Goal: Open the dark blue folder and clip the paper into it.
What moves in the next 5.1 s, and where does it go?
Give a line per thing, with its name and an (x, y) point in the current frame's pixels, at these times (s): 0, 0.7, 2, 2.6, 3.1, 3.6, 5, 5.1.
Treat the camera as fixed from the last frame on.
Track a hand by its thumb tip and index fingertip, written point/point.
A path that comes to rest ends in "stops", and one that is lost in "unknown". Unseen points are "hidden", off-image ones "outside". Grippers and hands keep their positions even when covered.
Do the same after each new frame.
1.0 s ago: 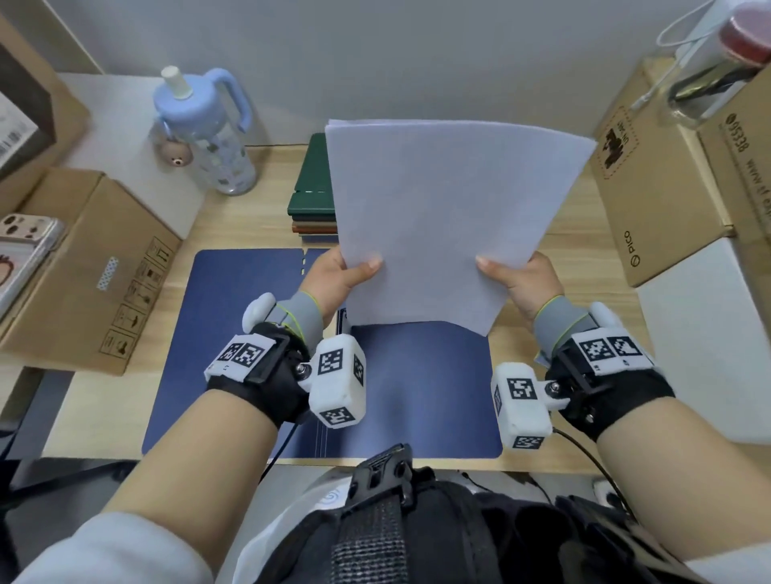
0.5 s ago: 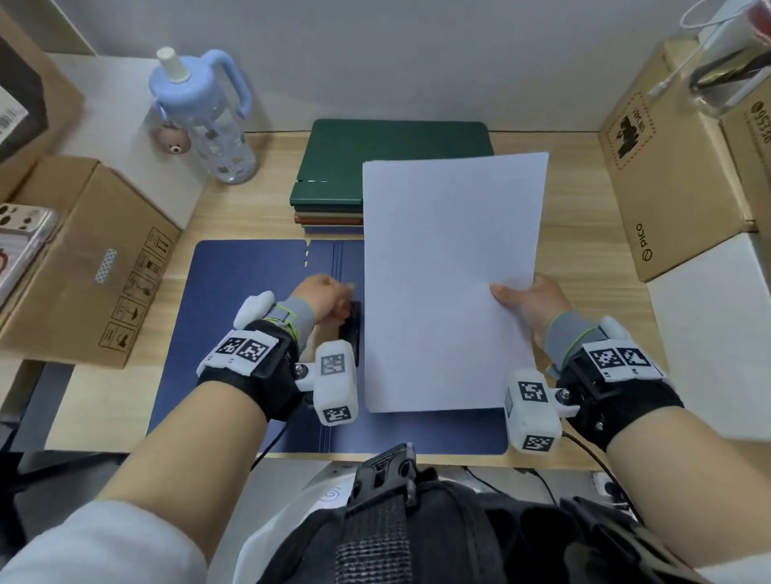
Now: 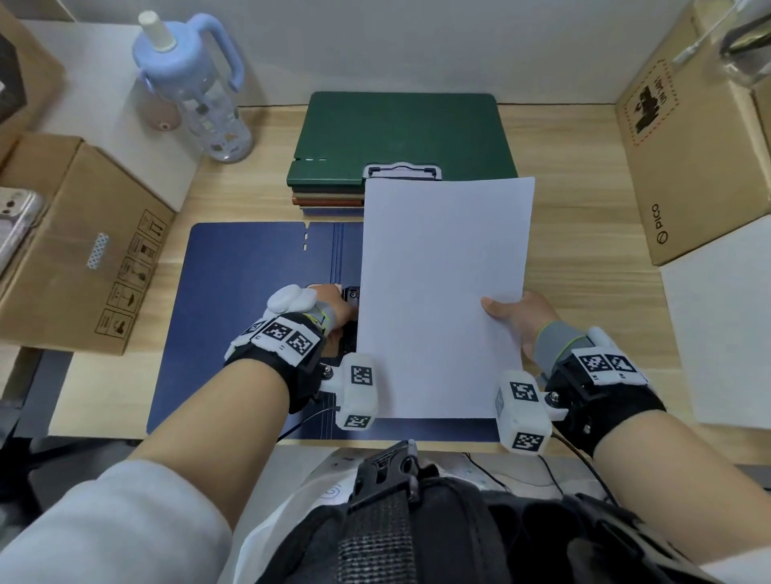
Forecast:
white paper sheets: (443, 301) (430, 316) (420, 322) (421, 324) (415, 322) stops
dark blue folder: (340, 325) (337, 324) (333, 323) (332, 324) (328, 325) (325, 325) (311, 325) (335, 320)
left hand: (348, 306)/(339, 315) (342, 307)/(336, 320) (349, 310)/(338, 322) (359, 307)/(338, 319) (225, 292)/(211, 290) (181, 334)/(181, 339) (299, 236)/(258, 236) (352, 240)/(316, 238)
right hand: (478, 303)/(482, 299) (469, 313)/(478, 313) (458, 314)/(476, 311) (464, 304)/(472, 291) (348, 274)/(352, 259) (287, 305)/(293, 302) (286, 198)/(294, 192) (322, 200)/(330, 179)

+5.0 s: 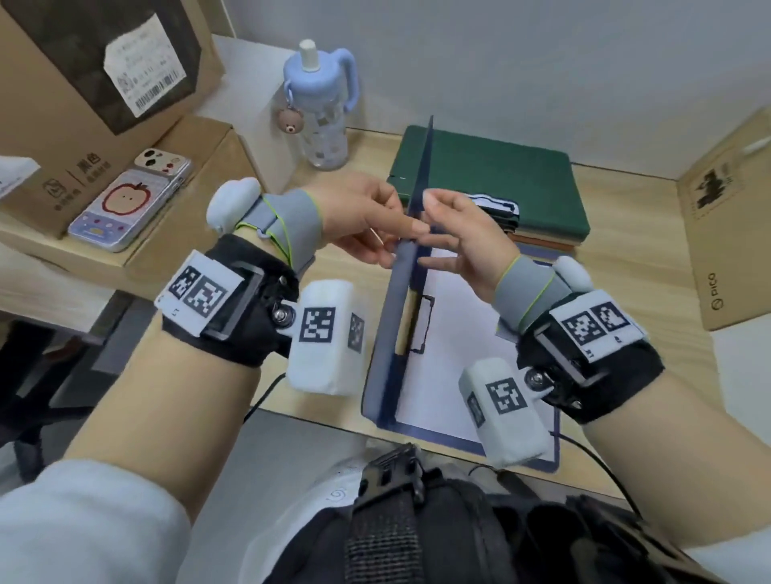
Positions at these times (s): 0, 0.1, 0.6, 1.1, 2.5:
dark blue folder: (416, 307) (434, 308) (500, 343) (490, 342) (484, 191)
left hand: (427, 229)/(397, 221) (472, 240)/(445, 232) (473, 272)/(452, 266) (448, 278)/(446, 269) (411, 191)/(413, 189)
right hand: (422, 196)/(421, 195) (451, 203)/(453, 189) (574, 305)/(568, 274) (547, 349)/(545, 323) (572, 248)/(582, 233)

